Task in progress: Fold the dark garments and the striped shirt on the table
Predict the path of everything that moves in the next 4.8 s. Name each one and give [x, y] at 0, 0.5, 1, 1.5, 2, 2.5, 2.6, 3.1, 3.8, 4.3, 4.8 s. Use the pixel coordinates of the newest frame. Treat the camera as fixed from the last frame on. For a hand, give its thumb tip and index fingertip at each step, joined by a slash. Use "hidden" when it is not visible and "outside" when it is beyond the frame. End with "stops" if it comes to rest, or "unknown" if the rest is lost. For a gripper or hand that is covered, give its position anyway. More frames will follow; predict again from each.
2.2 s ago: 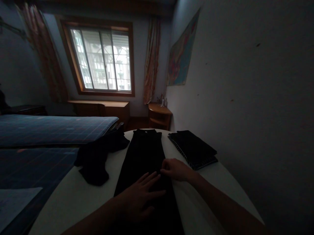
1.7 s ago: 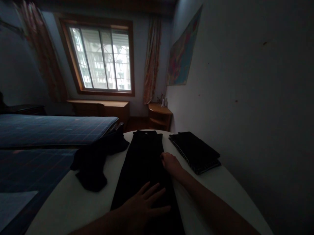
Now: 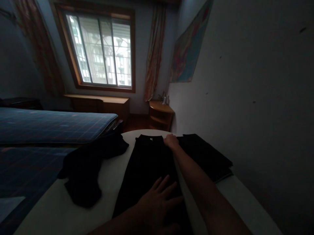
black mock-neck top: [149, 178] [154, 168] [151, 183] [152, 182] [155, 182] [161, 187] [161, 187] [161, 187] [154, 206] stops
left hand: [180, 234]/[188, 197] [160, 185]/[160, 183] [141, 171]/[143, 169] [146, 173]/[149, 170] [149, 168]/[148, 167] [157, 182]/[160, 179] [156, 180]/[158, 180] [154, 181]/[157, 181] [141, 176]/[150, 179] [145, 177]/[152, 179] [148, 170]/[153, 170]
right hand: [164, 138]/[167, 138] [153, 138]/[155, 140] [140, 141]/[142, 142] [144, 139]/[145, 137] [157, 143]/[160, 139] [161, 143]/[162, 141] [159, 143]/[161, 142] [158, 149]/[160, 148] [156, 153]/[155, 150] [155, 152]/[153, 149] [155, 172]/[156, 161]

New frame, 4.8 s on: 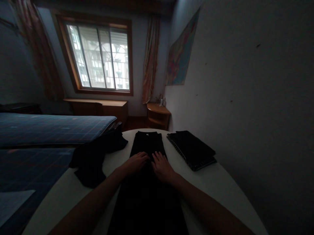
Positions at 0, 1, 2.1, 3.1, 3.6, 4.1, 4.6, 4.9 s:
black mock-neck top: [149, 176] [149, 176] [149, 176] [149, 176] [149, 176] [149, 176] [149, 176] [150, 186]
left hand: [145, 161]/[150, 161] [140, 172]/[145, 173] [144, 180]/[149, 180] [136, 177]/[140, 174] [143, 188]/[150, 187] [145, 190]/[147, 188] outside/[138, 233] outside
right hand: [151, 162]/[152, 154] [144, 209]/[149, 200] outside/[150, 230] outside outside outside outside outside

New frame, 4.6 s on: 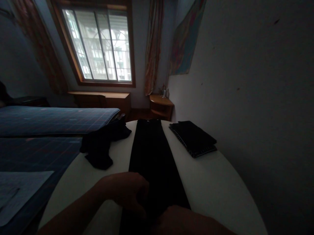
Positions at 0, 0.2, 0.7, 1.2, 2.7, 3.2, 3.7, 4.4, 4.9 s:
black mock-neck top: [154, 167] [153, 166] [154, 168] [155, 172] [154, 190] [154, 174] [154, 167] [151, 156] [151, 155]
left hand: [141, 221]/[142, 203] outside unknown
right hand: outside outside [170, 223]/[175, 228] [170, 222]/[173, 224] outside unknown

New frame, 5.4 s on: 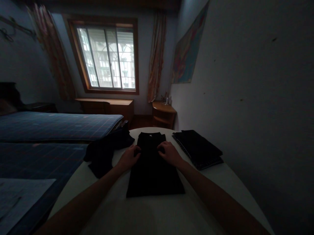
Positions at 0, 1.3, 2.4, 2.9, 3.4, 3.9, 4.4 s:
black mock-neck top: [154, 166] [159, 198] [160, 203] [159, 202] [159, 202] [159, 201] [158, 199]
left hand: [139, 154]/[141, 151] outside [147, 198]/[156, 199] [143, 192]/[152, 185] [140, 189]/[146, 177] [141, 174]/[146, 168] [140, 155]/[142, 157]
right hand: [159, 153]/[157, 150] outside [171, 212]/[164, 199] [168, 203]/[164, 195] [166, 197]/[162, 187] [166, 189]/[163, 183] [165, 187]/[163, 182]

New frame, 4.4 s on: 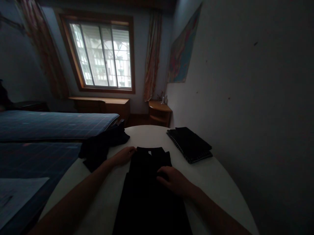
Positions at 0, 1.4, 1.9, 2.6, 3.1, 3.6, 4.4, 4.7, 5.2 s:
black mock-neck top: [151, 191] [151, 191] [151, 190] [151, 190] [153, 183] [152, 180] [151, 182] [151, 182] [151, 177]
left hand: [135, 151]/[137, 153] [139, 181]/[139, 176] [139, 166]/[141, 156] [134, 180]/[138, 176] [140, 146]/[142, 143] [140, 145]/[142, 142] [140, 149]/[140, 147] [140, 151]/[140, 149] [140, 144]/[141, 140]
right hand: [158, 179]/[156, 174] [160, 179]/[157, 176] [161, 180]/[157, 176] [164, 177]/[160, 176] [166, 146]/[164, 145] [160, 145]/[158, 145] [158, 149]/[159, 148] [159, 151]/[160, 150] [161, 149]/[160, 145]

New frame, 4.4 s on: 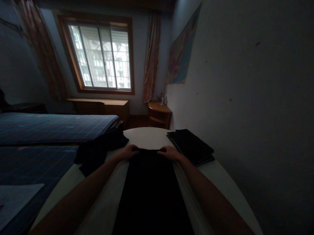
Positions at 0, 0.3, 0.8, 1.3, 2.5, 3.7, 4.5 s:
black mock-neck top: [151, 187] [151, 187] [151, 183] [151, 181] [150, 197] [151, 195] [151, 192]
left hand: [139, 153]/[139, 150] [139, 155]/[139, 152] [139, 147]/[140, 143] [136, 151]/[138, 145] [121, 204]/[133, 196] [128, 170]/[133, 167] [128, 166]/[133, 166]
right hand: [158, 153]/[159, 152] [159, 155]/[159, 153] [161, 152]/[160, 148] [166, 153]/[164, 147] [174, 223]/[165, 209] [171, 177]/[168, 167] [175, 170]/[168, 168]

